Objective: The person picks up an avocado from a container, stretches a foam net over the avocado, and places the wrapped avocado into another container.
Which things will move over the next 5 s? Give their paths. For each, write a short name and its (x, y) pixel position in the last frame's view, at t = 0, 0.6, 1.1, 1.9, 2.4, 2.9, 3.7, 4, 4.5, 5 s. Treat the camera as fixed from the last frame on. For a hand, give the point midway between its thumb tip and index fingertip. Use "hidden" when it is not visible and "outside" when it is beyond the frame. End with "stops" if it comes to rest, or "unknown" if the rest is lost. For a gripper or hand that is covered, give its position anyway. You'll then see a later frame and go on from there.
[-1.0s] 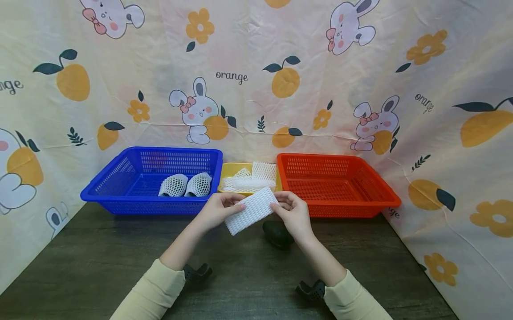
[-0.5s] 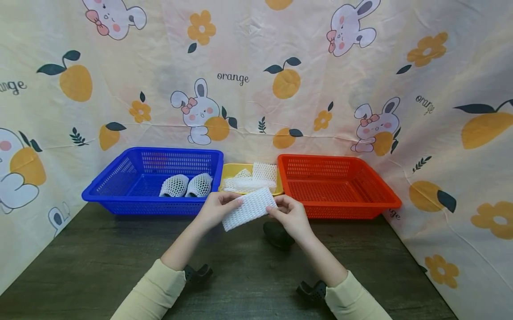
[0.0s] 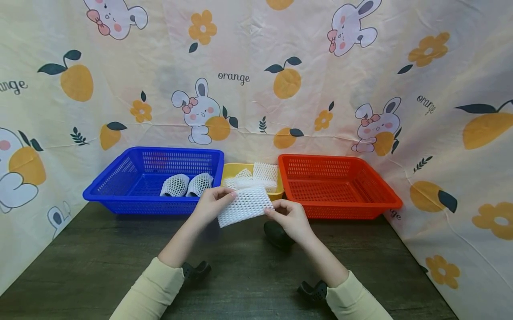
left hand: (235, 195) (241, 198) (249, 204) (244, 201) (235, 195) (238, 196) (245, 202) (243, 200) (240, 198) (238, 196)
right hand: (265, 211) (263, 212) (267, 206) (267, 206) (264, 211) (265, 210) (266, 207) (270, 201) (277, 211) (275, 226)

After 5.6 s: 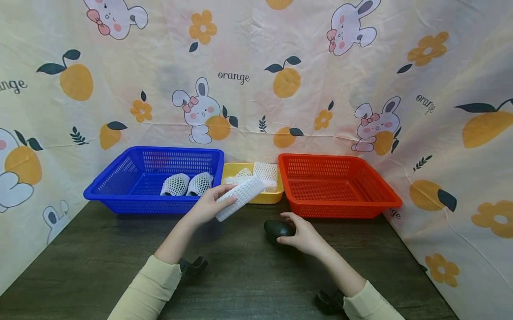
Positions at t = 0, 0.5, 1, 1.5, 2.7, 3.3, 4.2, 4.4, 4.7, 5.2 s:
dark green avocado: (279, 230) (279, 231) (279, 227) (284, 213) (289, 185) (289, 179) (282, 186) (281, 187) (278, 190) (272, 194)
right hand: (278, 227) (278, 231) (279, 226) (285, 210) (294, 181) (295, 174) (287, 180) (285, 182) (281, 185) (275, 189)

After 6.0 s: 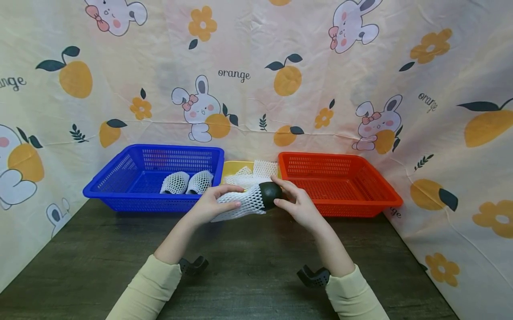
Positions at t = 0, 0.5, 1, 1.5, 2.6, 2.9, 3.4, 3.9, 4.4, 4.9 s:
dark green avocado: (265, 196) (262, 194) (259, 196) (256, 198) (252, 201) stops
right hand: (271, 188) (269, 192) (269, 190) (266, 193) (264, 199) (263, 201) (263, 203) (269, 197) stops

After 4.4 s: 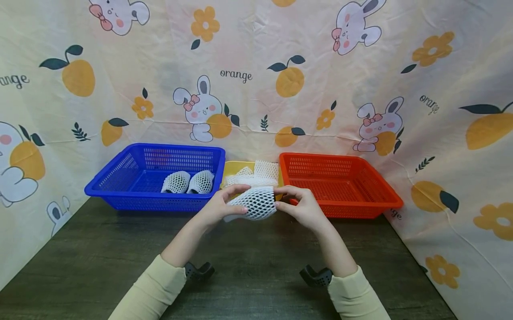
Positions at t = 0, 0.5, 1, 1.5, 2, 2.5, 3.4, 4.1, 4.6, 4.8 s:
white foam net sleeve: (252, 204) (249, 201) (250, 201) (252, 202) (254, 202) (253, 197) (253, 196) (253, 193) (255, 187) (252, 188)
dark green avocado: (255, 203) (253, 201) (252, 201) (253, 202) (254, 202) (254, 197) (253, 196) (253, 193) (255, 187) (253, 188)
left hand: (249, 198) (244, 196) (245, 197) (248, 198) (249, 197) (247, 192) (243, 189) (235, 185) (238, 186) (239, 188)

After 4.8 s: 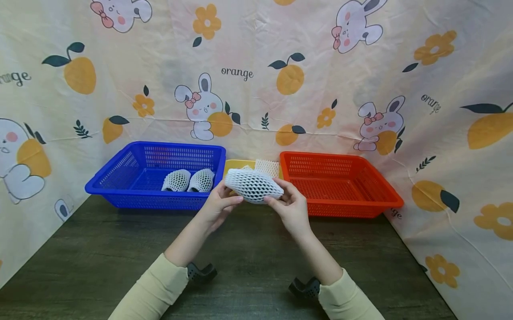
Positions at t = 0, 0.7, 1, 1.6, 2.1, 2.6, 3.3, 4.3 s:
white foam net sleeve: (253, 186) (246, 185) (239, 181) (212, 165) (199, 162) (196, 162) (182, 163) (165, 160)
dark green avocado: (254, 186) (247, 186) (241, 182) (213, 166) (200, 163) (197, 164) (183, 164) (165, 162)
left hand: (240, 186) (242, 184) (235, 180) (206, 165) (192, 160) (190, 160) (176, 159) (157, 154)
right hand: (267, 189) (259, 195) (262, 194) (287, 183) (293, 187) (292, 197) stops

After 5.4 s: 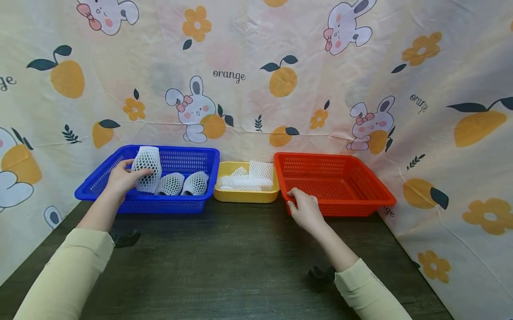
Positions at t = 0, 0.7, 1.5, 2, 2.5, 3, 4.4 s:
white foam net sleeve: (147, 169) (149, 172) (150, 175) (148, 177) (142, 174) (144, 177) (150, 183)
dark green avocado: (147, 170) (148, 173) (149, 177) (148, 178) (141, 175) (143, 179) (150, 184)
left hand: (140, 163) (142, 166) (145, 171) (143, 171) (135, 168) (138, 175) (144, 187)

